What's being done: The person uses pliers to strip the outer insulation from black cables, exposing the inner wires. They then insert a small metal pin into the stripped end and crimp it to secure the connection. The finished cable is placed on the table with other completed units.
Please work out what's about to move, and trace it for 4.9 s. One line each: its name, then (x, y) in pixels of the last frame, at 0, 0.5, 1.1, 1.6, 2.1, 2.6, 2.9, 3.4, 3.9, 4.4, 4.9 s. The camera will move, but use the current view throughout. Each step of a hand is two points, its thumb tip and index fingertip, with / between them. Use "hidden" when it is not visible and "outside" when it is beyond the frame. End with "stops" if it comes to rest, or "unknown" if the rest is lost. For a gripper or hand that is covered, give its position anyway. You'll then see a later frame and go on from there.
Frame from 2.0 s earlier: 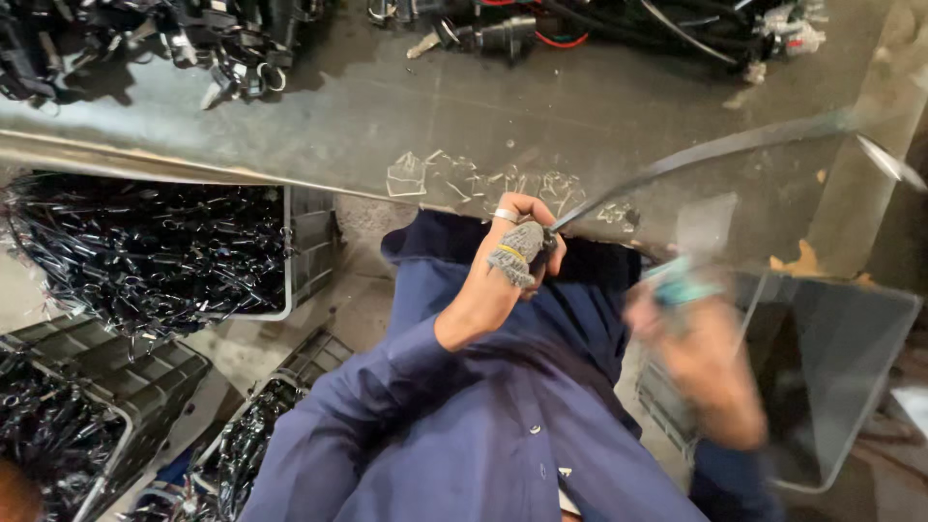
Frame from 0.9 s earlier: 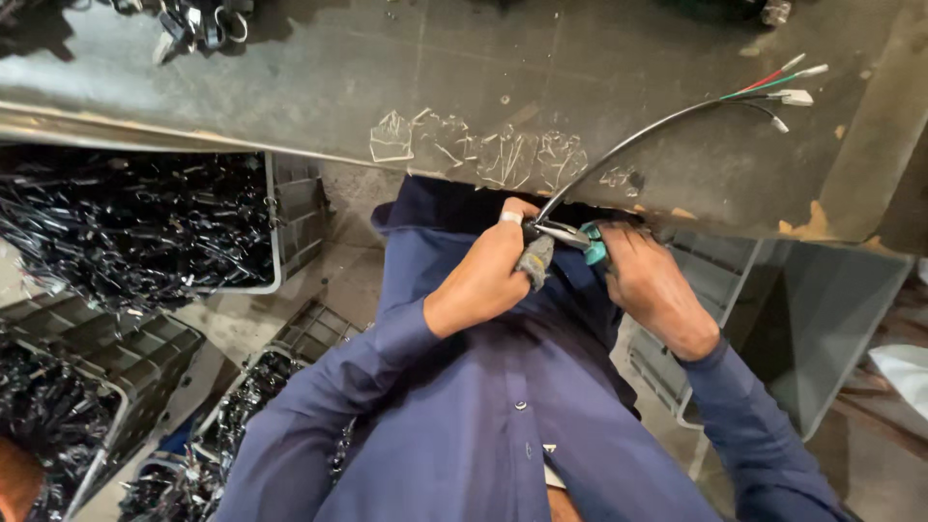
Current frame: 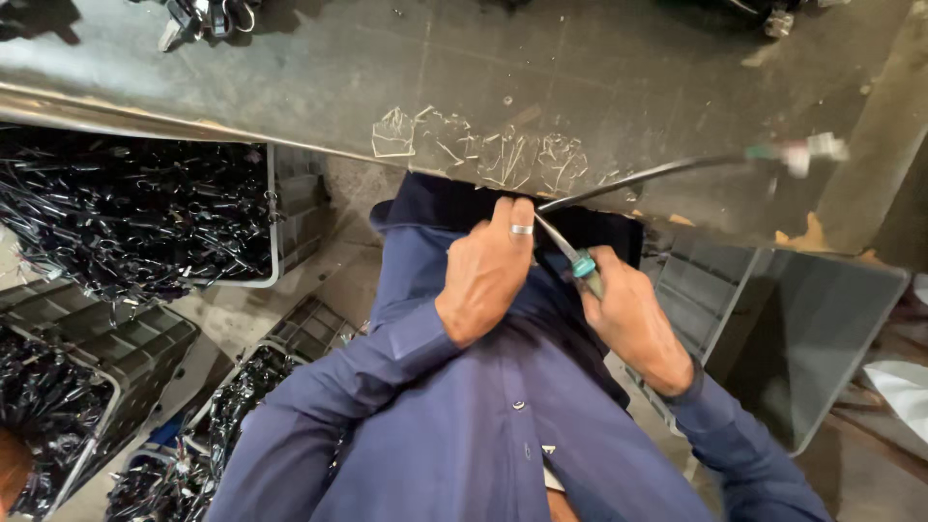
teal-handled long-nose pliers: (581, 265) (571, 269) (583, 277) (669, 252) (700, 114) (705, 86) stops
black cable with key switch: (667, 170) (657, 174) (727, 183) (309, 4) hidden hidden hidden hidden hidden hidden hidden
black cable with key switch: hidden hidden hidden hidden outside (748, 243) (824, 273) (723, 159) (763, 242) (742, 238) (743, 106)
left hand: (521, 229)/(521, 213) (526, 234)/(526, 209) (566, 307)/(592, 256) (331, 42)/outside outside (602, 296)/(640, 266) (622, 304)/(660, 280) (587, 270)/(599, 251) (592, 262)/(610, 216) (594, 278)/(620, 231) (574, 237)/(574, 199)
right hand: (581, 276)/(588, 256) (561, 287)/(568, 261) (548, 285)/(553, 252) (651, 246)/(661, 222) (707, 180)/(722, 139) outside/(909, 233) outside/(927, 236) (633, 253)/(638, 234) (619, 251)/(640, 221) (624, 260)/(673, 204) (602, 258)/(600, 222)

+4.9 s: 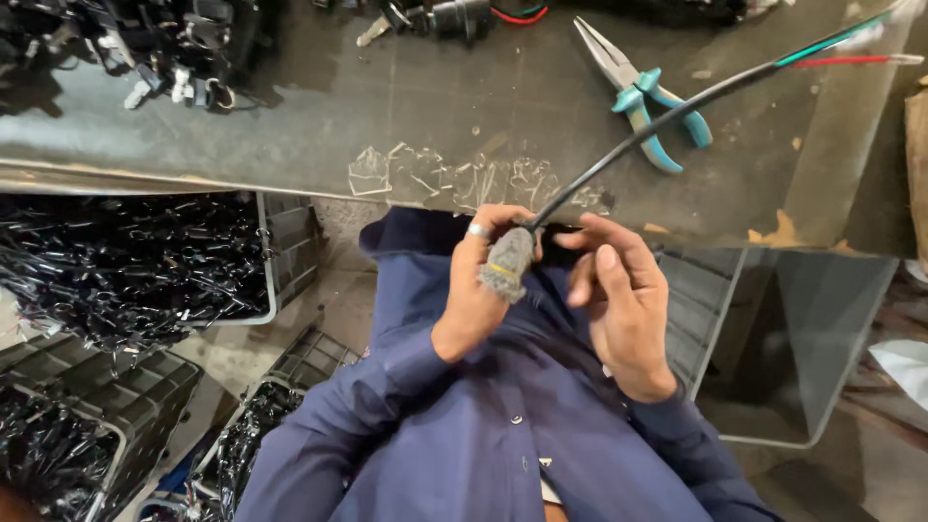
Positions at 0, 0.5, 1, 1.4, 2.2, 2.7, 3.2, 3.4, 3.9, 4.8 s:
teal-handled long-nose pliers: (638, 91) (638, 91) (638, 91) (573, 305) (577, 261) (566, 264) (560, 274) (555, 278) (565, 288) (617, 144)
black cable with key switch: (682, 110) (715, 170) (604, 130) (674, 173) (595, 140) (597, 126) (603, 123) (606, 124) (640, 195) outside
left hand: (539, 248)/(535, 211) (567, 272)/(568, 232) (516, 205)/(527, 173) (510, 216)/(542, 198) (518, 272)/(517, 226) (511, 266)/(506, 242) (497, 253)/(494, 235) (495, 251)/(493, 233) (539, 306)/(557, 253) (266, 44)/outside
right hand: (569, 265)/(564, 230) (577, 277)/(575, 256) (615, 156)/(670, 125) (571, 336)/(563, 285) (586, 293)/(573, 242) (574, 280)/(566, 249) (555, 296)/(561, 258) (551, 303)/(553, 266) (543, 292)/(544, 266) (616, 185)/(640, 117)

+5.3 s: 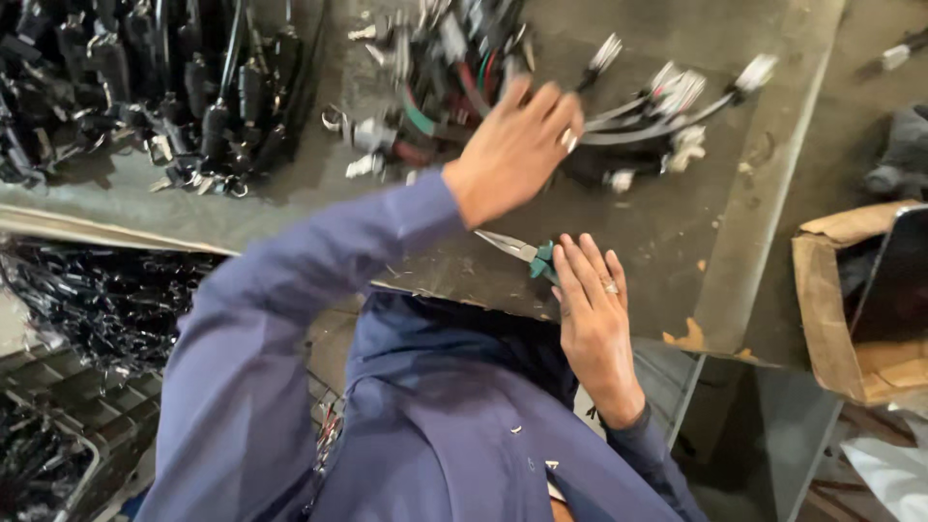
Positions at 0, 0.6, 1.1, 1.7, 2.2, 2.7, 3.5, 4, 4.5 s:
black cable with key switch: hidden (602, 194) (627, 168) (636, 164) (622, 319) (619, 283) (605, 324) (578, 287) (616, 320)
bunch of black key-switch cables: (558, 116) (550, 193) (515, 206) stops
left hand: (549, 154)/(564, 122) (488, 153)/(534, 126) (533, 221)/(567, 160) (578, 192)/(615, 168) (536, 378)/(547, 343) (518, 357)/(529, 339) (497, 371)/(521, 337) (490, 340)/(489, 298) (523, 366)/(522, 333)
right hand: (561, 286)/(560, 247) (558, 288)/(551, 265) (610, 212)/(593, 198) (680, 211)/(624, 180) (748, 307)/(708, 285) (644, 312)/(607, 276) (505, 345)/(512, 338) (501, 377)/(506, 334) (512, 370)/(507, 355)

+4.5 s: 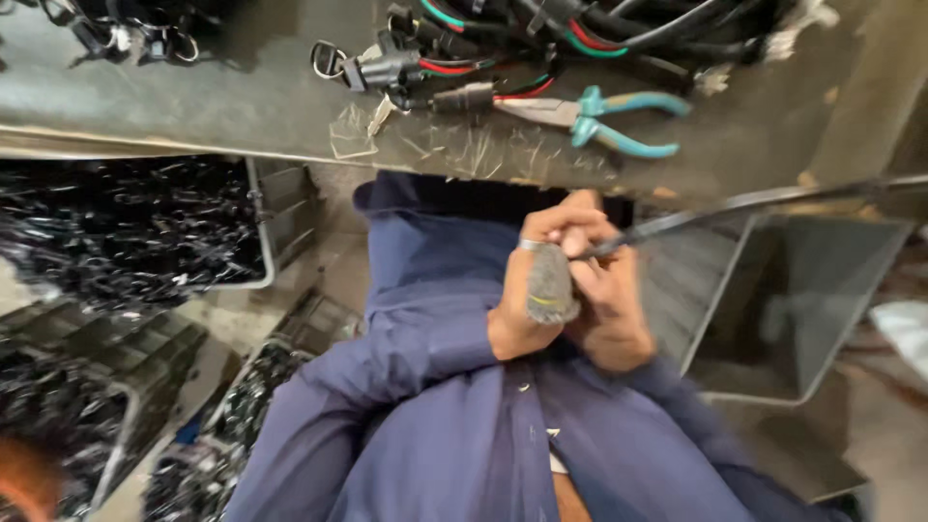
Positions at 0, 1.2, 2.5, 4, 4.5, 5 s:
teal-handled long-nose pliers: (590, 117) (614, 266) (571, 266) (644, 145) (664, 144) (664, 144)
black cable with key switch: (732, 207) (721, 249) (652, 131) hidden hidden hidden
black cable with key switch: hidden hidden hidden hidden (721, 266) (758, 258)
left hand: (593, 269)/(591, 229) (571, 281)/(581, 232) (507, 258)/(512, 218) unknown
right hand: (589, 281)/(577, 260) (613, 274)/(603, 236) (574, 290)/(578, 252) (653, 192)/(661, 172) outside/(893, 193) outside/(828, 155)

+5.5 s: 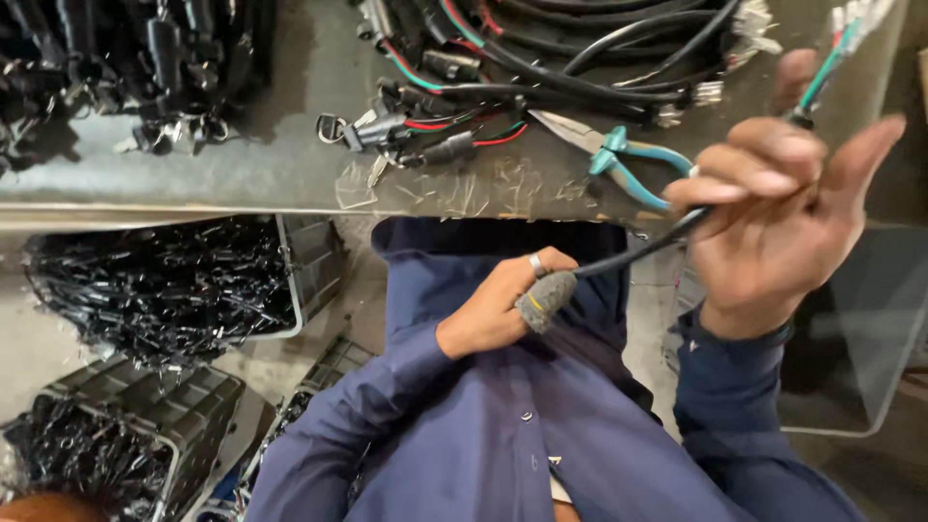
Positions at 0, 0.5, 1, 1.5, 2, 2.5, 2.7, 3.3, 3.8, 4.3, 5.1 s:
teal-handled long-nose pliers: (610, 151) (610, 151) (610, 151) (610, 151) (610, 151) (610, 151) (610, 151) (610, 151) (610, 151) (610, 151) (608, 291)
black cable with key switch: (696, 216) (707, 228) (723, 205) (725, 221) (685, 206) (680, 249) (666, 240) (689, 127) (633, 173) (631, 192) (683, 270)
left hand: (567, 283)/(574, 272) (563, 279)/(573, 284) (566, 275)/(572, 287) (566, 272)/(575, 285) (559, 271)/(562, 282) (544, 279)/(551, 244) (542, 294)/(555, 251) (545, 254)/(538, 224) (561, 266)/(559, 226) (564, 247)/(552, 207) (555, 300)/(564, 259)
right hand: (883, 145)/(778, 106) outside/(840, 108) (830, 201)/(736, 193) outside/(864, 129) (623, 265)/(611, 245) (596, 269)/(615, 250) (557, 268)/(575, 259) (564, 268)/(555, 235) (574, 285)/(570, 255) (586, 227)/(623, 185) (616, 301)/(604, 263)

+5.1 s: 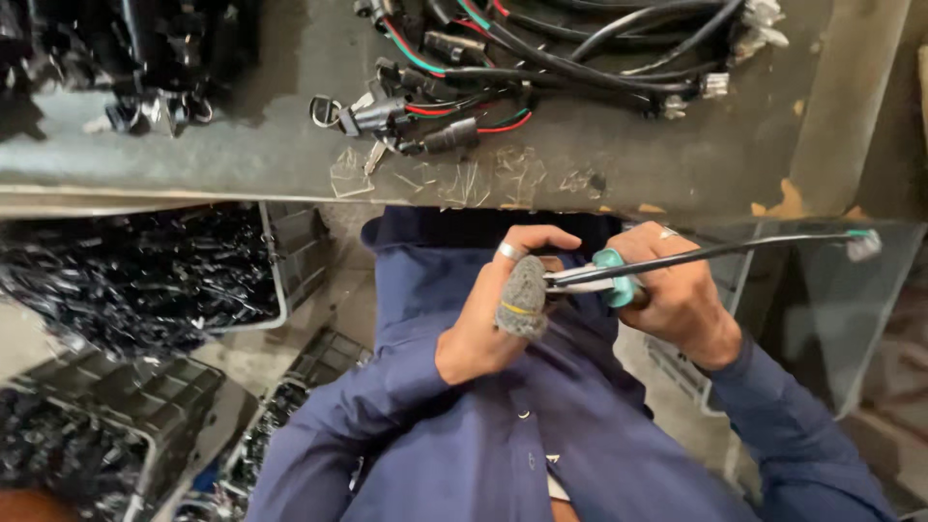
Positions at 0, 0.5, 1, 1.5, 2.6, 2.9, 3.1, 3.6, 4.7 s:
teal-handled long-nose pliers: (615, 277) (599, 257) (582, 260) (570, 264) (566, 272) (619, 261) (596, 148) (620, 129) (620, 129)
black cable with key switch: (696, 255) (598, 141) (610, 131) (618, 136) (603, 142) (273, 146) hidden hidden hidden
black cable with key switch: hidden hidden hidden hidden hidden hidden hidden (629, 125) (709, 205)
left hand: (562, 286)/(573, 244) (545, 264)/(540, 234) (510, 269)/(512, 226) (501, 254)/(509, 215) (510, 284)/(516, 213) (345, 203)/(315, 153) (295, 44)/(281, 57) (500, 186)/(516, 148) (555, 275)/(564, 249)
right hand: (620, 287)/(612, 249) (619, 284)/(605, 240) (591, 275)/(589, 241) (568, 291)/(576, 253) (564, 273)/(562, 250) (595, 238)/(600, 218) (596, 192)/(616, 133) (688, 158)/(629, 103) (831, 181)/(718, 174)

